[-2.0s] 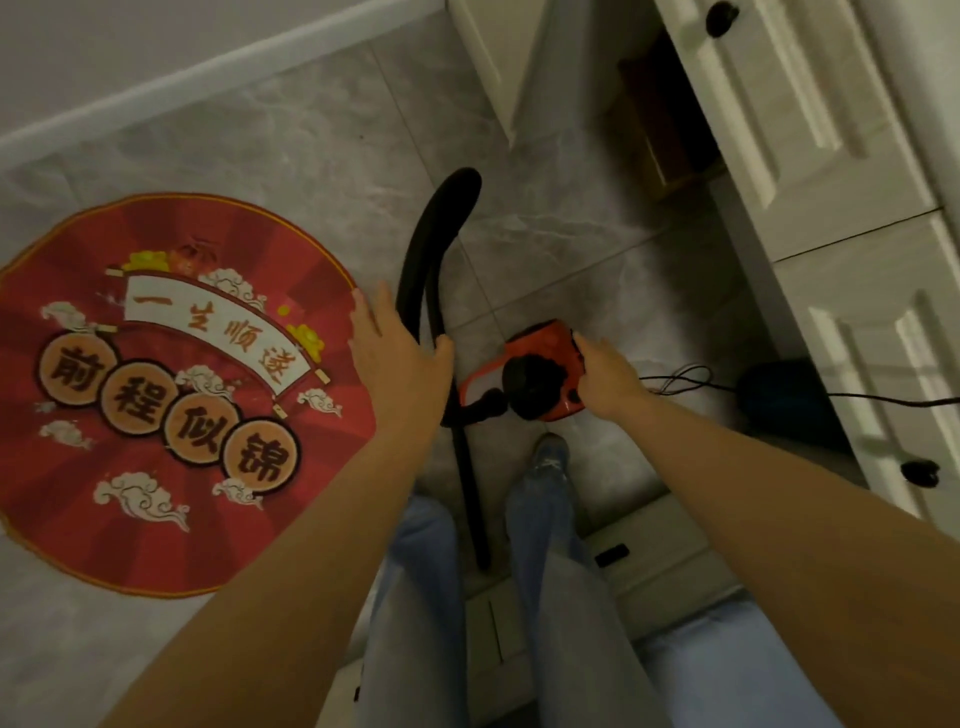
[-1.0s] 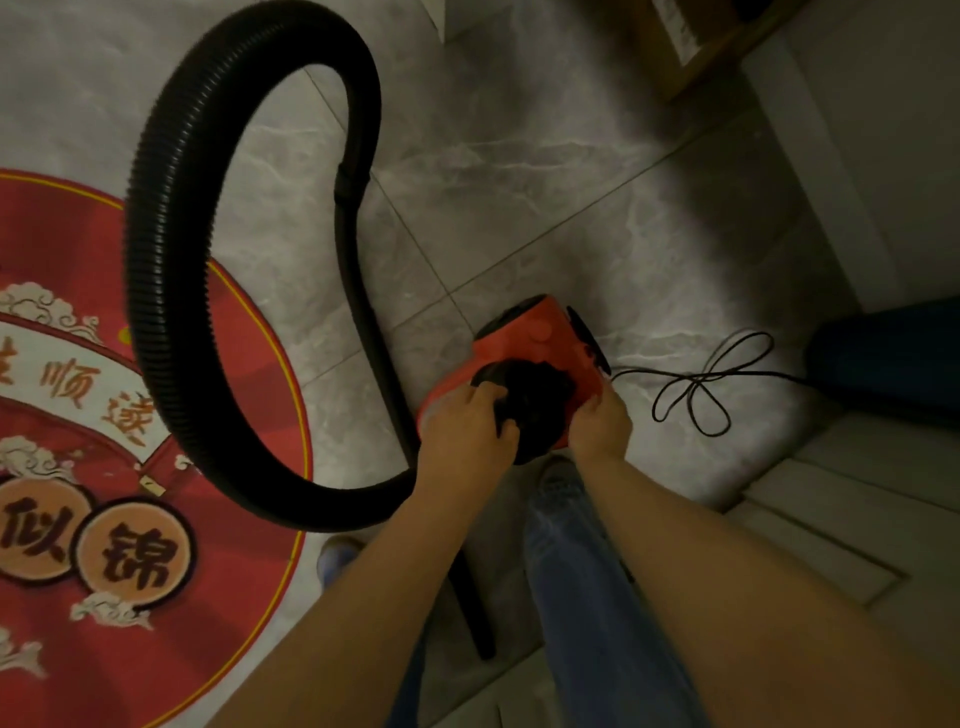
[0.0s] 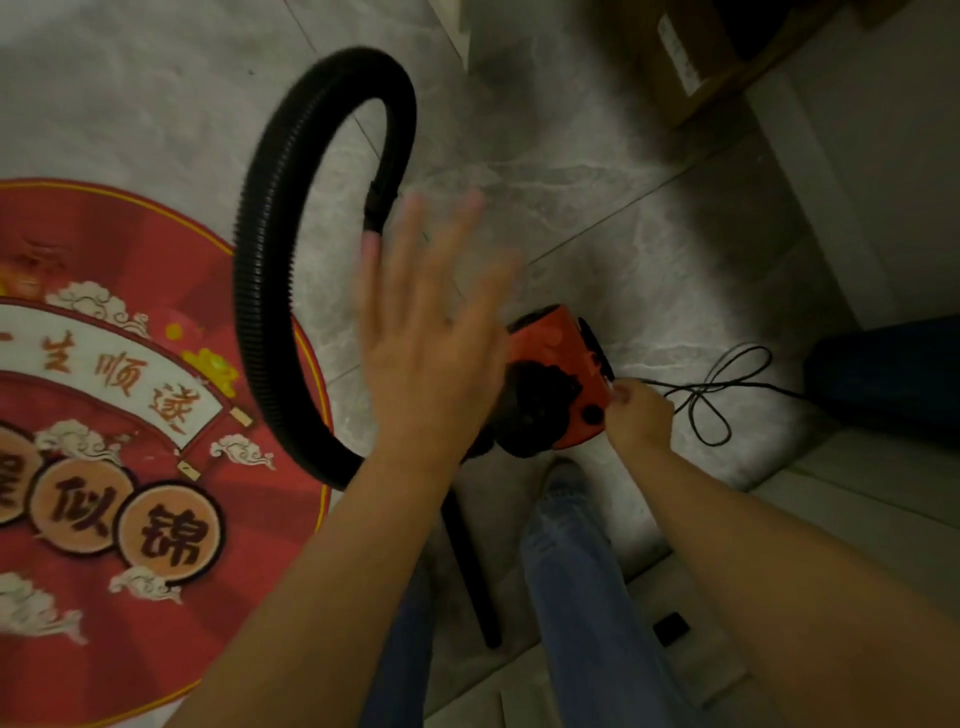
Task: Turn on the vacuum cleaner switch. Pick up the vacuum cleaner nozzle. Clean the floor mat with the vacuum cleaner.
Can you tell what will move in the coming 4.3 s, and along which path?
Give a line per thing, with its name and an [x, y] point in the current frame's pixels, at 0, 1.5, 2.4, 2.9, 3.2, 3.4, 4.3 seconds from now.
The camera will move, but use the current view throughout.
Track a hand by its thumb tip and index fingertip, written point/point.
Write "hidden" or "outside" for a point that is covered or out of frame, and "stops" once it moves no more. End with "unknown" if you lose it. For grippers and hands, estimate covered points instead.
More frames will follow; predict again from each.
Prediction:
black vacuum nozzle wand with hose: hidden [291, 423] [241, 649] outside hidden outside outside
left hand: [469, 297]/[504, 250] outside unknown
right hand: [623, 405]/[609, 408] outside unknown

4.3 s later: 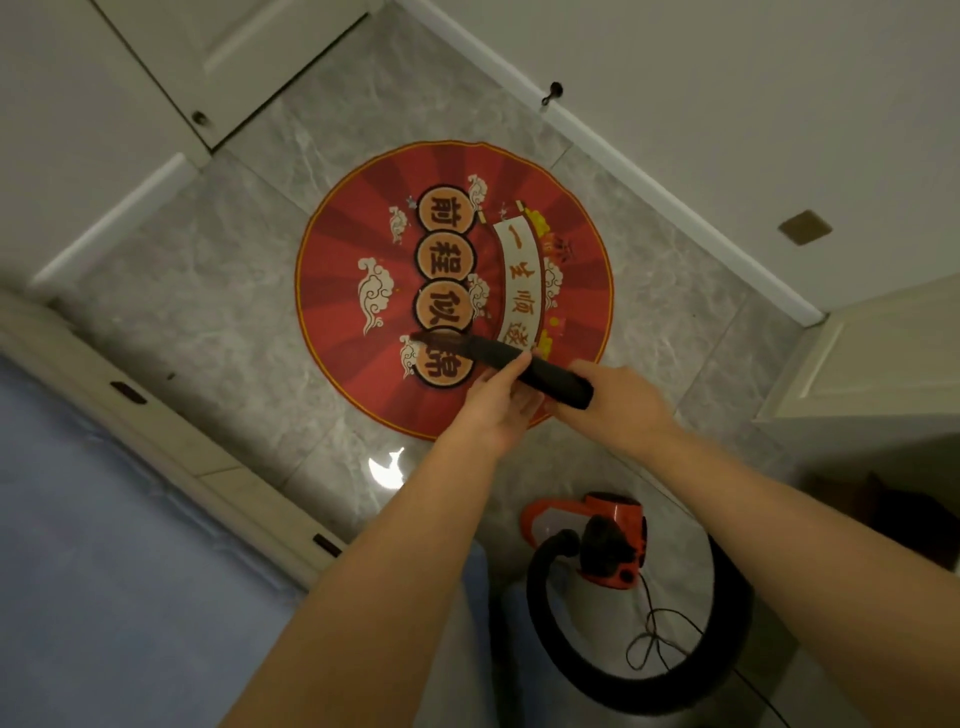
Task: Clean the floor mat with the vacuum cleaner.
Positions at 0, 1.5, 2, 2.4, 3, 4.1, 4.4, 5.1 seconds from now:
black vacuum nozzle wand with hose: [502, 357] [453, 311] [448, 296] [445, 300] [476, 275] [415, 221] [427, 245] [400, 243]
left hand: [531, 358]/[532, 357] [448, 367]/[444, 362] [413, 367]/[417, 365] [418, 369]/[426, 369] [462, 320]/[469, 323] [433, 243]/[449, 254] [452, 262]/[470, 279] [411, 263]/[423, 281]
right hand: [550, 406]/[561, 394] [499, 342]/[526, 328] [507, 332]/[535, 324] [495, 335]/[515, 313] [502, 296]/[502, 279] [442, 246]/[444, 221] [457, 281]/[462, 252] [433, 283]/[442, 254]

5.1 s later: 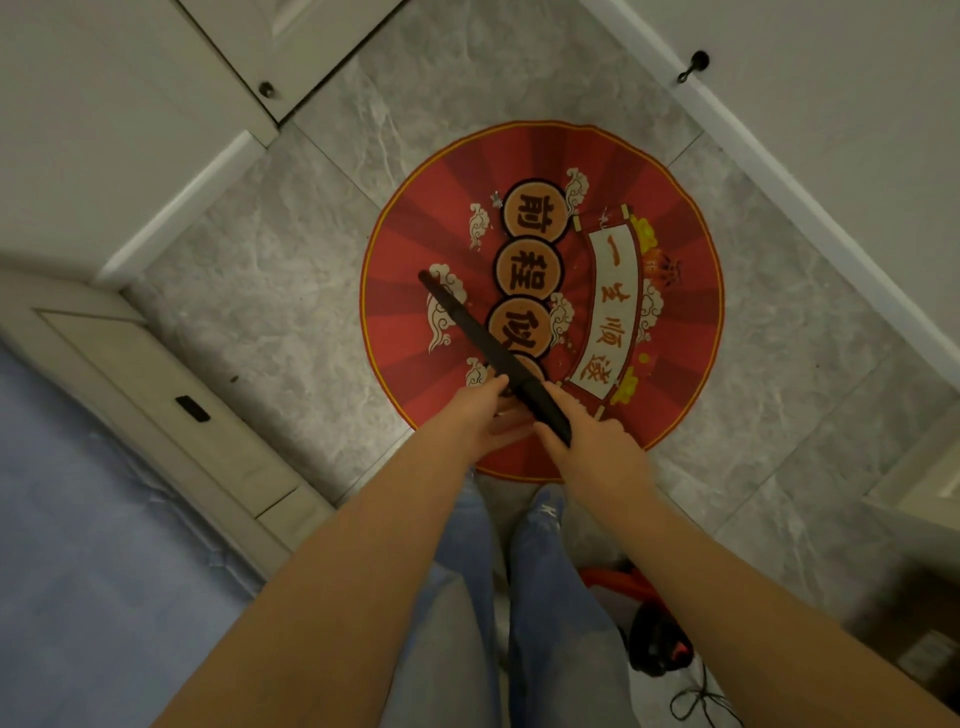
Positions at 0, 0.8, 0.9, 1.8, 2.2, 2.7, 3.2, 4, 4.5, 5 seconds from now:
black vacuum nozzle wand with hose: [499, 357] [428, 291] [421, 298] [481, 271] [554, 258] [569, 287] [587, 322] [597, 299] [560, 254] [616, 288]
left hand: [509, 378]/[520, 390] [452, 346]/[466, 346] [444, 345]/[461, 341] [445, 334]/[459, 330] [470, 349]/[481, 346] [489, 360]/[502, 357] [531, 368]/[543, 371] [547, 353]/[553, 351] [548, 331]/[554, 331] [564, 323]/[569, 324]
right hand: [538, 422]/[552, 375] [459, 333]/[468, 294] [453, 345]/[461, 305] [515, 318]/[528, 285] [583, 313]/[600, 282] [598, 348]/[612, 311] [613, 376]/[625, 343] [631, 346]/[646, 315] [584, 298]/[597, 266] [636, 352]/[658, 320]

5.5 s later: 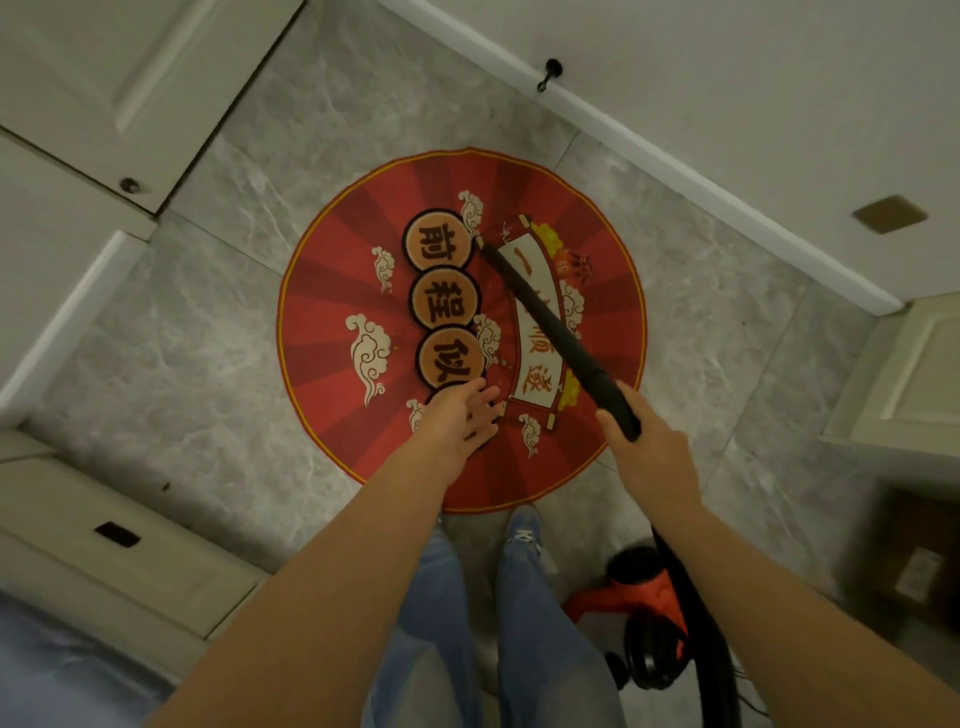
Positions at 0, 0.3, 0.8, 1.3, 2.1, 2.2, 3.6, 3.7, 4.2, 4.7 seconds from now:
black vacuum nozzle wand with hose: [562, 339] [576, 342] [587, 345] [577, 350] [643, 345] [644, 378] [593, 418] [584, 422] [510, 417] [454, 380]
left hand: [478, 385]/[486, 385] [500, 402]/[506, 398] [530, 418]/[535, 416] [523, 417]/[528, 413] [544, 428]/[549, 425] [544, 431]/[549, 429] [583, 450]/[583, 447] [569, 450]/[572, 446] [501, 451]/[504, 445] [460, 446]/[468, 439]
right hand: [600, 410]/[615, 377] [609, 403]/[627, 373] [613, 401]/[628, 371] [599, 408]/[613, 378] [663, 398]/[678, 378] [661, 444]/[675, 418] [622, 495]/[638, 455] [623, 496]/[636, 458] [547, 486]/[560, 438] [497, 435]/[507, 392]

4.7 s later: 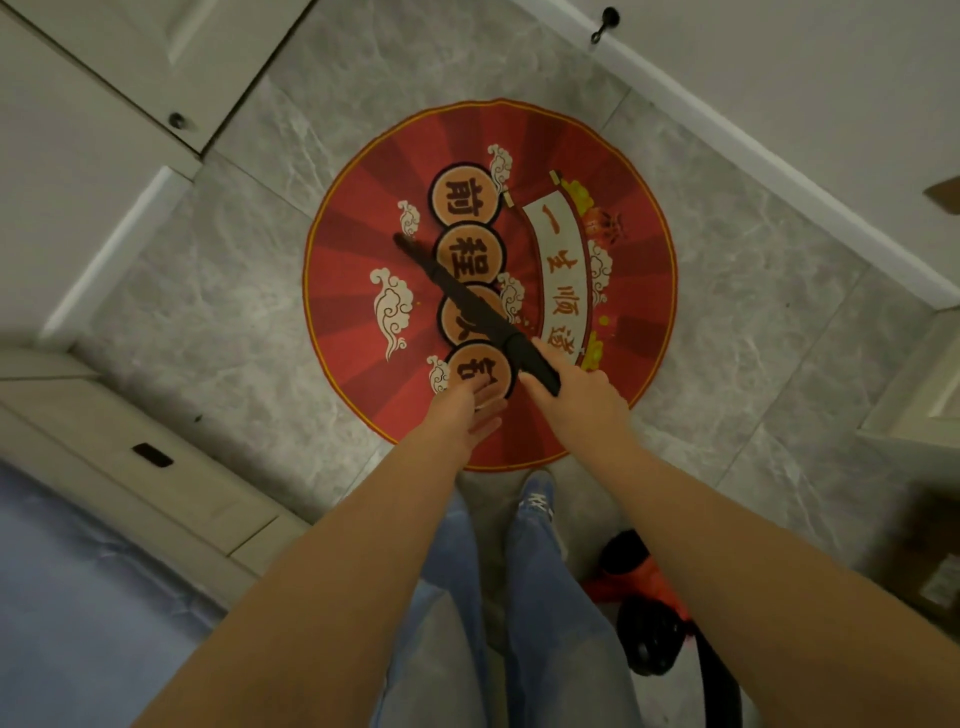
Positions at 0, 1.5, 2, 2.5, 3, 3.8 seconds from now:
black vacuum nozzle wand with hose: [483, 315] [506, 352] [485, 405] [490, 468] [453, 443] [586, 416]
left hand: [484, 383]/[492, 380] [466, 449]/[473, 441] [440, 464]/[449, 454] [442, 491]/[455, 479] [419, 517]/[433, 506] [485, 504]/[493, 491]
right hand: [522, 373]/[536, 333] [545, 405]/[557, 365] [532, 476]/[544, 429] [539, 544]/[549, 494] [493, 505]/[508, 456] [633, 475]/[640, 443]

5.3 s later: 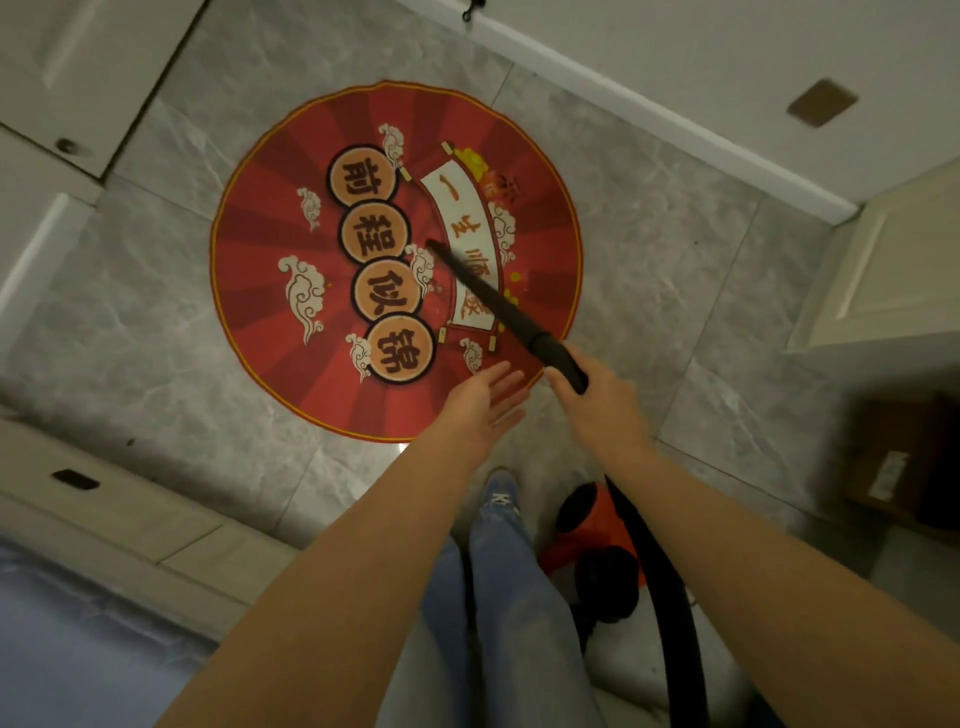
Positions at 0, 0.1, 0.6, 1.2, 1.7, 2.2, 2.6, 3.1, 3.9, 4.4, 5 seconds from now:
black vacuum nozzle wand with hose: [510, 315] [537, 296] [548, 298] [612, 345] [623, 377] [595, 404] [573, 415] [587, 390] [571, 416] [529, 429] [458, 443]
left hand: [503, 372]/[514, 368] [502, 371]/[513, 367] [486, 380]/[495, 377] [506, 397]/[514, 394] [541, 394]/[549, 388] [512, 424]/[520, 417] [490, 427]/[500, 419] [459, 428]/[473, 421] [447, 434]/[461, 429] [424, 438]/[438, 429] [365, 445]/[382, 436]
right hand: [548, 365]/[558, 340] [565, 347]/[579, 322] [578, 346]/[587, 323] [640, 405]/[650, 383] [643, 428]/[648, 403] [620, 453]/[627, 421] [611, 471]/[621, 436] [619, 438]/[630, 414] [587, 477]/[599, 438] [541, 495]/[559, 447] [491, 515]/[504, 460]

